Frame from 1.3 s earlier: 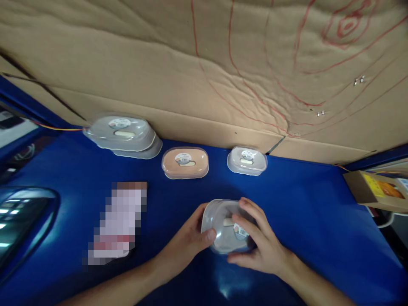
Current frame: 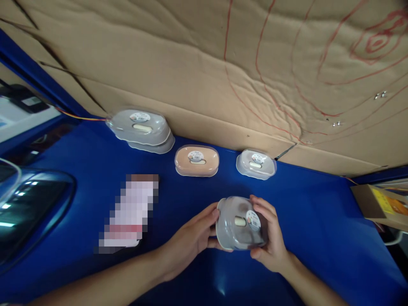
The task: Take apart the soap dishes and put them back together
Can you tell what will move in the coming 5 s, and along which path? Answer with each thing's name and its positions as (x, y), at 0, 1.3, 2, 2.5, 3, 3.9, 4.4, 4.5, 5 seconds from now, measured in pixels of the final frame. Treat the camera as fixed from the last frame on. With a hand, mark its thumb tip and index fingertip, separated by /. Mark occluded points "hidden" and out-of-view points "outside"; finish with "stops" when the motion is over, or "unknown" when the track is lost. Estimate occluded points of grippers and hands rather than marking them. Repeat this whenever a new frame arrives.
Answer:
clear soap dish lid with sticker: (244, 223) (241, 215) (230, 212) (225, 201) (234, 212) (229, 191) (232, 190) (232, 188) (246, 167)
grey slotted soap dish tray: (237, 224) (232, 215) (229, 207) (225, 200) (233, 206) (229, 196) (232, 194) (232, 193) (246, 172)
clear soap dish lid with sticker: (257, 162) (257, 162) (257, 162) (257, 162) (257, 162) (257, 162) (265, 173) (265, 173) (291, 171)
grey slotted soap dish tray: (256, 167) (256, 167) (256, 167) (256, 167) (256, 167) (256, 167) (262, 177) (262, 178) (277, 174)
left hand: (221, 208)/(235, 206) (214, 199)/(227, 200) (227, 221)/(219, 196) (214, 200)/(213, 186) (225, 222)/(219, 193) (217, 207)/(215, 183) (218, 206)/(219, 184) (219, 204)/(220, 183) (241, 188)/(232, 167)
right hand: (251, 260)/(253, 207) (249, 241)/(248, 209) (234, 262)/(234, 233) (292, 198)/(260, 191) (253, 219)/(254, 195) (264, 188)/(272, 173) (263, 191)/(275, 179) (263, 191)/(277, 175) (292, 188)/(296, 177)

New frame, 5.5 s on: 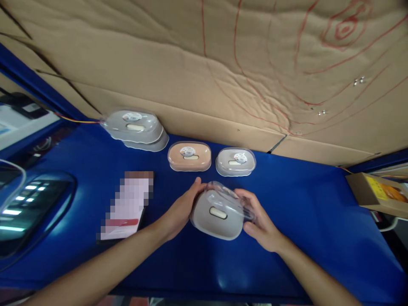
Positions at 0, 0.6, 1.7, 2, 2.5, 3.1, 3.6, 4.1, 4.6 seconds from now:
clear soap dish lid with sticker: (231, 197) (236, 186) (240, 182) (240, 182) (240, 182) (240, 182) (240, 182) (240, 182) (259, 182)
grey slotted soap dish tray: (218, 213) (221, 239) (237, 224) (248, 216) (234, 214) (241, 211) (242, 211) (245, 212) (253, 214)
cream soap dish base: (218, 213) (219, 236) (230, 245) (230, 250) (226, 269) (238, 258) (241, 264) stops
clear soap dish lid with sticker: (189, 154) (189, 154) (189, 154) (189, 154) (189, 154) (189, 154) (189, 154) (192, 166) (190, 170)
peach slotted soap dish tray: (189, 157) (189, 157) (189, 157) (189, 157) (189, 157) (189, 157) (189, 157) (193, 170) (190, 174)
left hand: (204, 177)/(220, 190) (219, 215)/(225, 211) (223, 263)/(220, 189) (210, 274)/(233, 219) (206, 294)/(229, 253) (224, 283)/(237, 241) (212, 201)/(217, 188) (200, 185)/(201, 162) (253, 216)/(250, 193)
right hand: (240, 227)/(237, 192) (246, 210)/(245, 185) (249, 240)/(234, 211) (252, 233)/(245, 208) (238, 238)/(232, 207) (244, 216)/(241, 190) (226, 264)/(219, 225) (223, 298)/(208, 245) (228, 296)/(213, 246)

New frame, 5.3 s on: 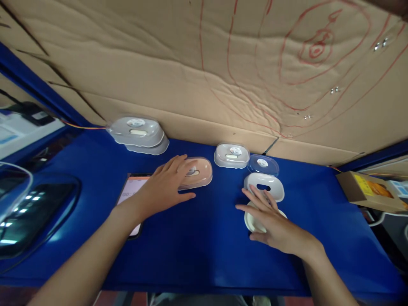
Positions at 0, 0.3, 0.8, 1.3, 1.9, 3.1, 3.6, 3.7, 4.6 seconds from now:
clear soap dish lid with sticker: (232, 153) (232, 153) (232, 153) (232, 153) (232, 153) (228, 170) (223, 187) (224, 187) (224, 161)
grey slotted soap dish tray: (231, 157) (231, 157) (231, 157) (231, 157) (231, 157) (228, 174) (222, 198) stops
grey slotted soap dish tray: (264, 187) (274, 186) stops
clear soap dish lid with sticker: (194, 169) (203, 183) (196, 166) (188, 150) stops
peach slotted soap dish tray: (194, 173) (202, 193) (209, 205) (213, 204) (210, 193) (184, 172) stops
cream soap dish base: hidden (200, 192) (208, 205) (211, 209) (202, 230) (175, 205) stops
left hand: (193, 190)/(196, 164) (205, 200)/(206, 173) (197, 178)/(194, 158) (220, 211)/(218, 188) (214, 197)/(211, 188) (199, 221)/(213, 186) (218, 207)/(210, 169) (220, 213)/(211, 170) (219, 217)/(213, 175)
right hand: (254, 233)/(237, 208) (230, 233)/(218, 215) (223, 230)/(214, 220) (227, 225)/(219, 212) (229, 225)/(220, 222) (228, 187)/(226, 163) (224, 201)/(220, 175) (224, 201)/(220, 178) (228, 177)/(224, 158)

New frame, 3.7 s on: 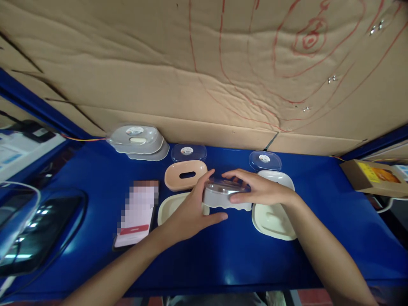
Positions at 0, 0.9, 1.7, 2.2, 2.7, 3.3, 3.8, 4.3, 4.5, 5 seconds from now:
clear soap dish lid with sticker: (227, 187) (226, 161) (229, 157) stops
grey slotted soap dish tray: (228, 198) (225, 200) (236, 187) (229, 176) (231, 177) (231, 177) (233, 182) (236, 180) (232, 191) (225, 201)
cream soap dish base: hidden (225, 199) (230, 217) (232, 213) (230, 210) (230, 210) (234, 218) (233, 211) (227, 207) (221, 215)
left hand: (226, 214)/(213, 172) (225, 218)/(215, 177) (223, 238)/(224, 188) (224, 231)/(228, 210) (217, 214)/(214, 187) (205, 232)/(209, 207) (225, 237)/(232, 208) (227, 228)/(224, 195) (224, 211)/(205, 177) (211, 192)/(212, 179)
right hand: (229, 201)/(222, 178) (230, 177)/(225, 158) (240, 205)/(231, 187) (229, 192)/(222, 171) (270, 207)/(270, 184) (250, 217)/(243, 196) (245, 192)/(233, 188) (252, 191)/(246, 183) (252, 203)/(245, 195) (236, 223)/(229, 217)

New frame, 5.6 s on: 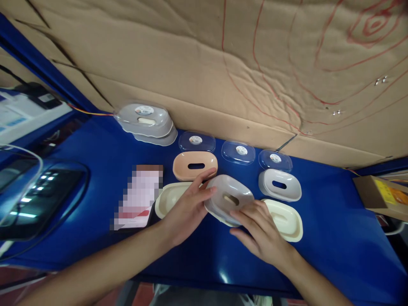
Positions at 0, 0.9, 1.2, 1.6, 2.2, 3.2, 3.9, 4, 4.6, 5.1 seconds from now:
clear soap dish lid with sticker: (238, 152) (239, 158) (241, 165) (222, 187) (225, 191) (244, 149) stops
grey slotted soap dish tray: (230, 200) (225, 200) (225, 199) (219, 191) (221, 190) (242, 153) stops
grey slotted soap dish tray: (280, 185) (280, 185) (280, 185) (280, 185) (280, 185) (280, 185) (280, 185) (280, 185) (277, 182) (238, 209)
cream soap dish base: (282, 220) (282, 220) (282, 220) (282, 220) (282, 220) (282, 220) (254, 205) (252, 201) (232, 216) (221, 220)
left hand: (217, 185)/(216, 168) (220, 186)/(221, 175) (217, 183)/(221, 175) (208, 173)/(215, 169) (216, 185)/(213, 166) (216, 195)/(223, 183) (236, 221)/(231, 198) (229, 206)/(229, 193) (222, 196)/(236, 200) (221, 192)/(238, 196)
right hand: (234, 230)/(230, 214) (239, 174)/(238, 156) (237, 177)/(241, 155) (225, 209)/(221, 176) (229, 212)/(221, 174) (247, 165)/(242, 162) (248, 224)/(236, 218) (246, 224)/(235, 221) (268, 192)/(266, 182) (234, 233)/(224, 230)

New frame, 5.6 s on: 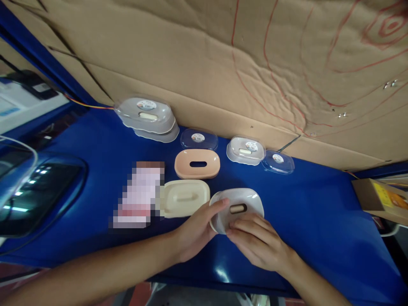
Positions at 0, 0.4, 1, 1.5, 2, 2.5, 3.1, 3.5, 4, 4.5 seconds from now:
clear soap dish lid with sticker: (279, 162) (279, 162) (270, 193) (238, 232) (239, 225) (238, 225) (236, 221) (235, 220) (238, 217) (239, 223)
grey slotted soap dish tray: (237, 210) (238, 211) (236, 218) (226, 227) (229, 221) (229, 220) (226, 217) (225, 217) (228, 216) (225, 218)
left hand: (230, 198)/(242, 201) (229, 197)/(239, 198) (228, 193)/(240, 204) (232, 195)/(243, 211) (234, 200)/(243, 203) (235, 203)/(244, 203) (229, 193)/(244, 205) (224, 192)/(240, 205) (224, 191)/(239, 200) (226, 192)/(243, 204)
right hand: (235, 235)/(225, 234) (265, 186)/(267, 168) (263, 202)/(263, 180) (236, 254)/(229, 225) (236, 250)/(232, 220) (235, 249)/(229, 230) (235, 243)/(224, 229) (231, 241)/(221, 228) (239, 248)/(237, 217) (233, 250)/(227, 234)

